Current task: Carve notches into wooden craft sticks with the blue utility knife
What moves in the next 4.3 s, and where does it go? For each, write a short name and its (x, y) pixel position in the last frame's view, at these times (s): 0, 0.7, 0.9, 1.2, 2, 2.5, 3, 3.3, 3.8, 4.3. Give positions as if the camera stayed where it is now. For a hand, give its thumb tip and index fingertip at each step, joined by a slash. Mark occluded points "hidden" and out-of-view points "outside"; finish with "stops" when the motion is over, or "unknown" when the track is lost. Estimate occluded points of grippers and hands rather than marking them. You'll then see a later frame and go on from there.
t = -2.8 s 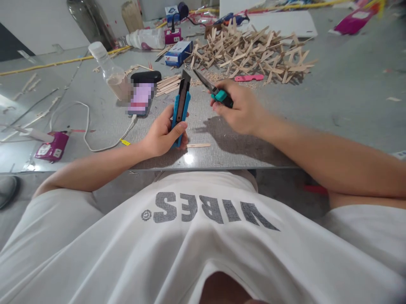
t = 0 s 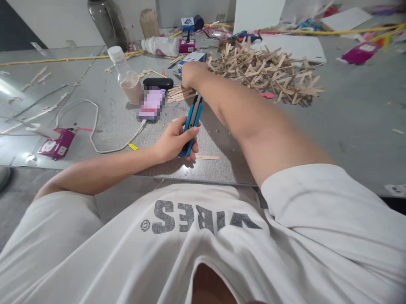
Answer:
blue utility knife: (192, 125) (202, 132) (200, 133) (191, 122) (255, 109) (237, 143) (218, 157) stops
green-handled needle-nose pliers: hidden (237, 104) (237, 107) (237, 110) (244, 114) stops
left hand: (206, 127)/(196, 127) (209, 151)/(203, 140) (209, 146)/(199, 139) (204, 129)/(190, 133) (199, 163)/(192, 157) (190, 156)/(192, 157) (194, 157)/(191, 159) stops
right hand: (165, 72)/(167, 73) (228, 111)/(231, 101) (232, 113)/(236, 103) (229, 114)/(232, 107) (259, 97)/(252, 105) (222, 147)/(224, 143) (209, 162)/(217, 155) stops

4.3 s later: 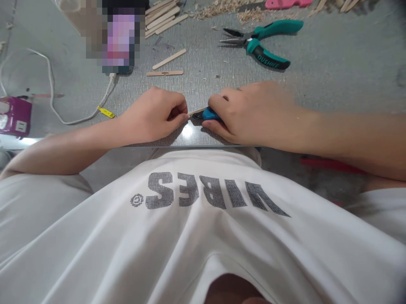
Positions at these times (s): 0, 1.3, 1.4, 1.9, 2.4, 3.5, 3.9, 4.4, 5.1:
blue utility knife: (213, 115) (207, 111) (207, 111) (211, 109) (211, 109) (208, 110) (212, 105) stops
wooden craft stick with a slot: (193, 113) (192, 105) (192, 104) (192, 106) (193, 103) stops
left hand: (185, 116)/(182, 122) (180, 117)/(176, 120) (180, 117)/(175, 120) (180, 110)/(174, 120) (179, 110)/(171, 122) (182, 113)/(172, 125) (184, 108)/(174, 125) (183, 108)/(171, 123) (184, 111)/(173, 127)
right hand: (204, 122)/(212, 111) (197, 120)/(209, 108) (198, 119)/(209, 108) (201, 117)/(213, 107) (200, 118)/(206, 108) (198, 118)/(210, 106) (203, 113)/(212, 104) (203, 116)/(209, 107) (199, 113)/(213, 108)

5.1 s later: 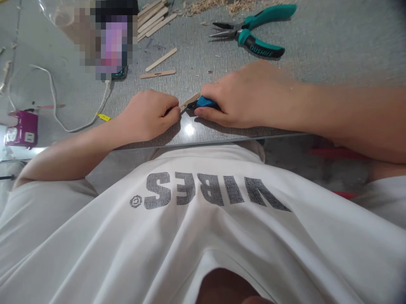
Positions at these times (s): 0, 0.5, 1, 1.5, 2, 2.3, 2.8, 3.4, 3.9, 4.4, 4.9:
blue utility knife: (207, 103) (208, 103) (208, 102) (210, 97) (226, 93) stops
green-handled needle-nose pliers: (246, 32) (246, 32) (246, 32) (246, 32) (245, 24) (243, 27) (239, 28) (230, 45) stops
wooden craft stick with a slot: (187, 103) (187, 104) (187, 104) (177, 59) (181, 52) (180, 47) (158, 35) outside (181, 85) (186, 120) (185, 121)
plain wooden craft stick: (161, 59) (161, 59) (161, 59) (161, 59) (161, 59) (161, 59) (161, 59) (161, 59) (166, 51) (207, 104) (202, 119)
left hand: (178, 110)/(168, 127) (178, 107)/(163, 118) (175, 108)/(162, 118) (169, 77)/(163, 98) (174, 78)/(171, 94) (173, 75)/(169, 93) (167, 62)/(158, 81) (113, 24)/(111, 58) (169, 99)/(164, 112) (176, 126)/(167, 135) (176, 123)/(173, 134)
right hand: (193, 111)/(209, 105) (194, 111)/(209, 107) (193, 115)/(220, 105) (198, 111)/(213, 95) (227, 54)/(241, 32) (234, 45)/(248, 32) (224, 53)/(239, 28) (173, 72)/(183, 62) (168, 70)/(171, 52) (196, 118)/(205, 112) (196, 121)/(195, 127)

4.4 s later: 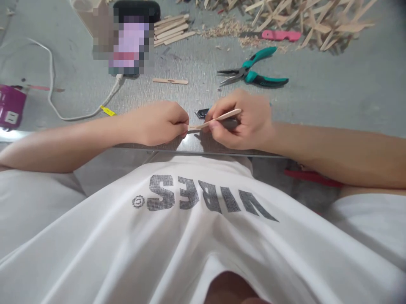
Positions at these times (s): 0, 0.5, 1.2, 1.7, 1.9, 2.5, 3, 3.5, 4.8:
wooden craft stick with a slot: (193, 128) (191, 128) (191, 130) (202, 112) (210, 81) (222, 123) (222, 113) (218, 90) (215, 84)
plain wooden craft stick: (220, 118) (211, 131) (210, 140) (209, 132) (210, 99) hidden hidden (211, 107) (209, 98)
left hand: (183, 132)/(173, 140) (183, 130)/(177, 139) (183, 132)/(176, 141) (190, 113)/(186, 128) (211, 106)/(192, 112) (228, 147)/(201, 139) (228, 137)/(200, 134) (216, 109)/(198, 117) (210, 105)/(197, 114)
right hand: (206, 128)/(214, 124) (203, 131)/(200, 136) (200, 138)/(192, 136) (207, 133)/(195, 127) (209, 130)/(203, 117) (204, 130)/(210, 136) (215, 119)/(210, 121) (213, 110)/(210, 124) (202, 104)/(213, 122)

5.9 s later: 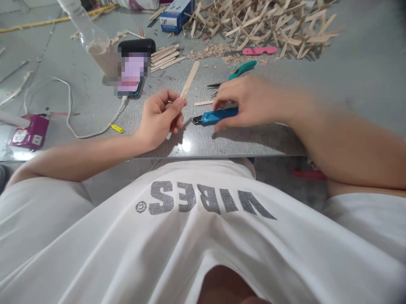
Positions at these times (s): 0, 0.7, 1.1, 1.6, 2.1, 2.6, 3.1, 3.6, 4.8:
blue utility knife: (219, 116) (212, 82) (207, 85) (213, 89) (212, 87) (221, 81) (216, 81) (223, 75) (215, 87)
wooden craft stick with a slot: (188, 83) (174, 71) (173, 71) (180, 74) (183, 77) (182, 78) (184, 79) (177, 74) (181, 74)
left hand: (184, 98)/(181, 108) (175, 84)/(171, 95) (177, 77)/(172, 96) (178, 89)/(171, 100) (181, 92)/(172, 103) (176, 94)/(172, 102) (179, 95)/(171, 104) (171, 91)/(169, 99) (175, 91)/(173, 100)
right hand: (210, 133)/(214, 113) (220, 100)/(208, 105) (218, 101)/(200, 98) (211, 100)/(205, 83) (212, 101)/(206, 84) (226, 95)/(211, 66) (222, 91)/(210, 64) (221, 87)/(214, 63) (217, 101)/(207, 78)

